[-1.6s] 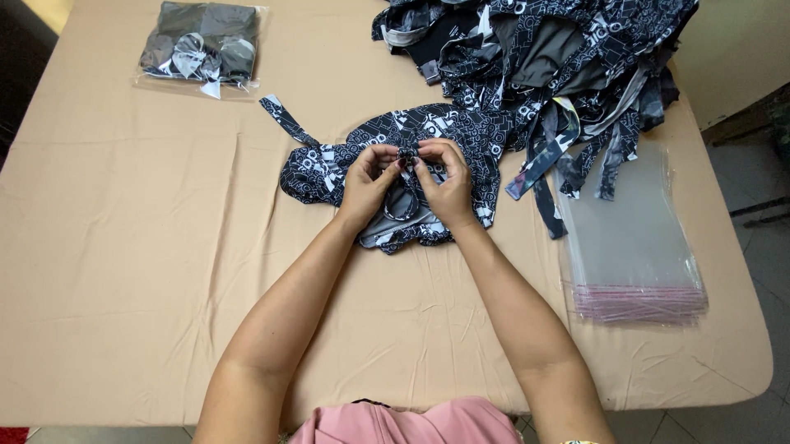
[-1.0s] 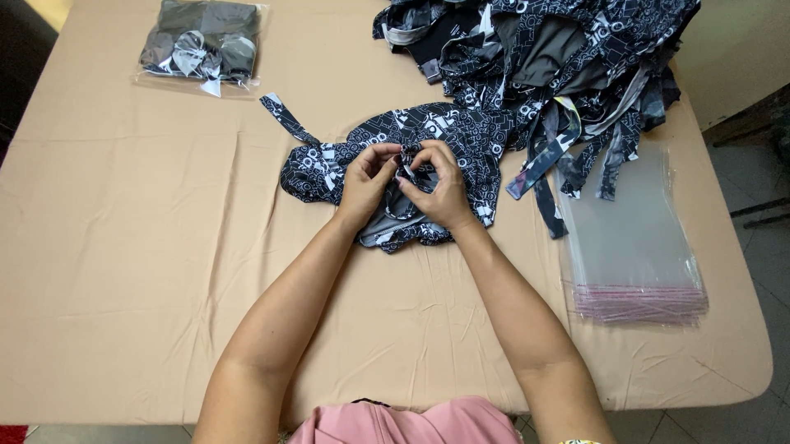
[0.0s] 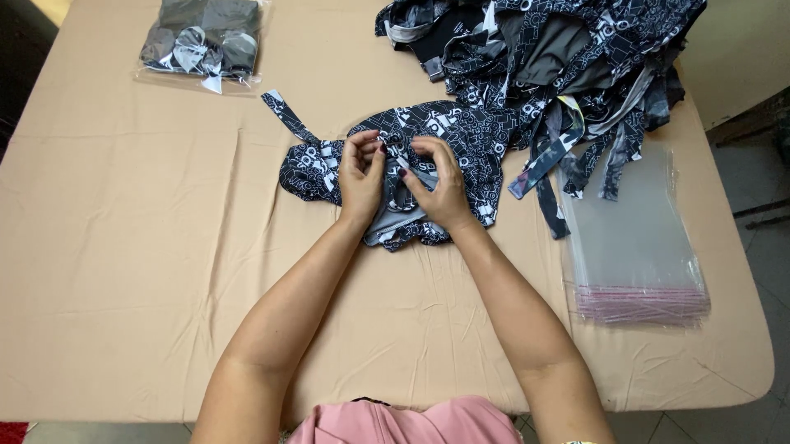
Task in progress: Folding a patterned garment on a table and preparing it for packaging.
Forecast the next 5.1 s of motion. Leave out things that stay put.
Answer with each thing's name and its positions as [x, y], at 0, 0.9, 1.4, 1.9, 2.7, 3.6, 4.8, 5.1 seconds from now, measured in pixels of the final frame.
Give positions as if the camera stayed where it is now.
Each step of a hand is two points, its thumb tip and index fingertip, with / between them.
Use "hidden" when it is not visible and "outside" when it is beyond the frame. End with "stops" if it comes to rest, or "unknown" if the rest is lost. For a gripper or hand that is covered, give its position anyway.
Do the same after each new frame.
left hand: [383, 150]/[375, 132] [385, 157]/[367, 129] [348, 138]/[367, 124] [385, 135]/[392, 112] [392, 231]/[383, 227] [410, 57]/[369, 57] [377, 145]/[373, 142] [374, 168]/[364, 161]
right hand: [405, 170]/[410, 149] [410, 182]/[410, 179] [429, 159]/[429, 145] [429, 165]/[428, 161] [413, 149]/[424, 154] [381, 160]/[364, 171] [457, 45]/[428, 34] [441, 73]/[421, 41]

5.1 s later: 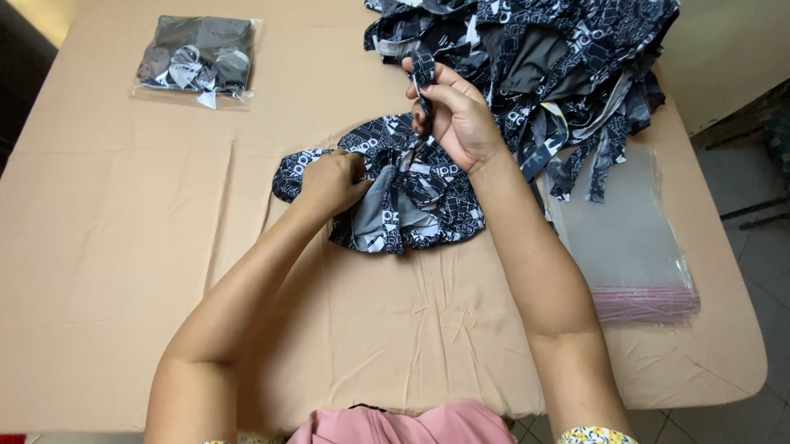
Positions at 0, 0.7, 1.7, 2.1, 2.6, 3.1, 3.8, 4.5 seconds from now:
left hand: [367, 182]/[357, 176] [404, 210]/[398, 217] [362, 186]/[357, 180] [370, 162]/[371, 157] [374, 153]/[367, 136] [381, 165]/[372, 141] [384, 167]/[387, 159] [370, 160]/[373, 152]
right hand: [426, 92]/[407, 62] [436, 75]/[415, 65] [407, 143]/[393, 142] [406, 144]/[394, 145] [401, 148]/[396, 148] [391, 158]/[392, 146] [396, 156]/[394, 148] [389, 165]/[383, 172]

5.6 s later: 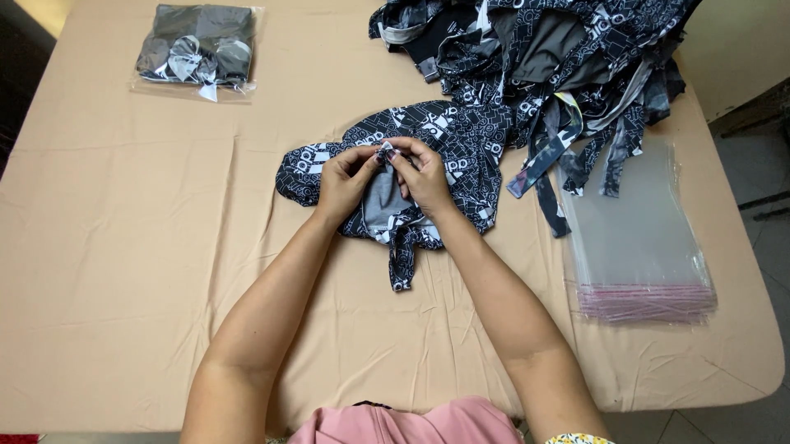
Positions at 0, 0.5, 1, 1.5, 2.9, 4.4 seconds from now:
left hand: [379, 159]/[383, 150] [381, 163]/[386, 153] [377, 158]/[381, 149] [362, 147]/[361, 135] [368, 154]/[374, 141] [380, 156]/[382, 145]
right hand: [391, 153]/[386, 143] [395, 146]/[395, 141] [408, 136]/[407, 126] [393, 170]/[392, 165] [386, 155]/[390, 149] [387, 155]/[388, 146]

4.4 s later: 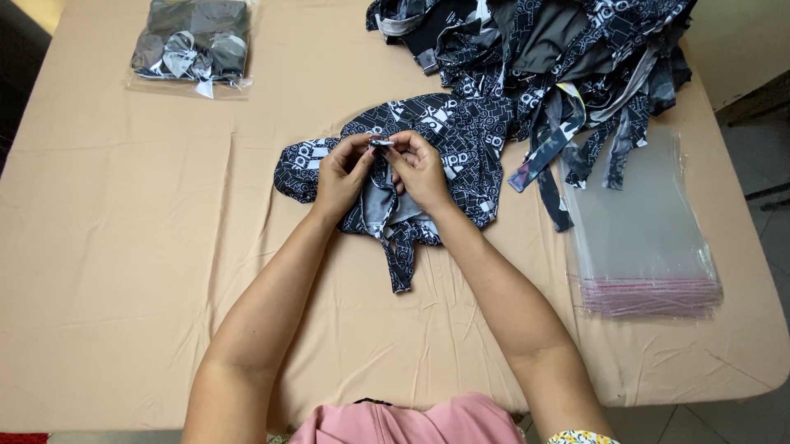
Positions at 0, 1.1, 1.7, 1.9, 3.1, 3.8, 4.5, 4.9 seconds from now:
left hand: [379, 152]/[381, 140] [374, 155]/[374, 147] [381, 162]/[380, 156] [381, 162]/[380, 156] [375, 159]/[378, 151] [368, 153]/[369, 143] [377, 160]/[374, 154] [379, 162]/[377, 156]

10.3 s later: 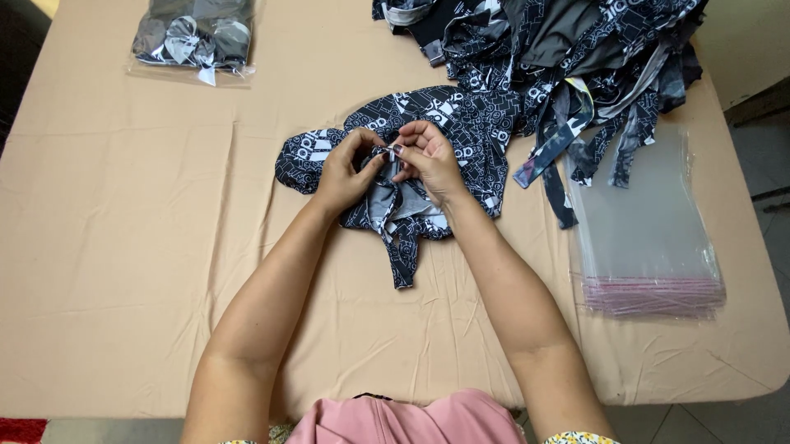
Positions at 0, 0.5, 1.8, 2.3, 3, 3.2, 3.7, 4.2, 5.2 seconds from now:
left hand: [381, 159]/[381, 147] [381, 160]/[384, 147] [376, 149]/[383, 136] [381, 157]/[388, 137] [383, 158]/[386, 147] [382, 160]/[388, 151] [369, 144]/[371, 121] [359, 190]/[354, 173] [358, 261]/[365, 210]
right hand: [396, 145]/[402, 129] [397, 150]/[403, 137] [403, 136]/[408, 123] [416, 133]/[422, 118] [398, 147]/[399, 128] [403, 140]/[407, 123] [416, 113]/[421, 91] [447, 151]/[445, 142] [473, 220]/[471, 182]

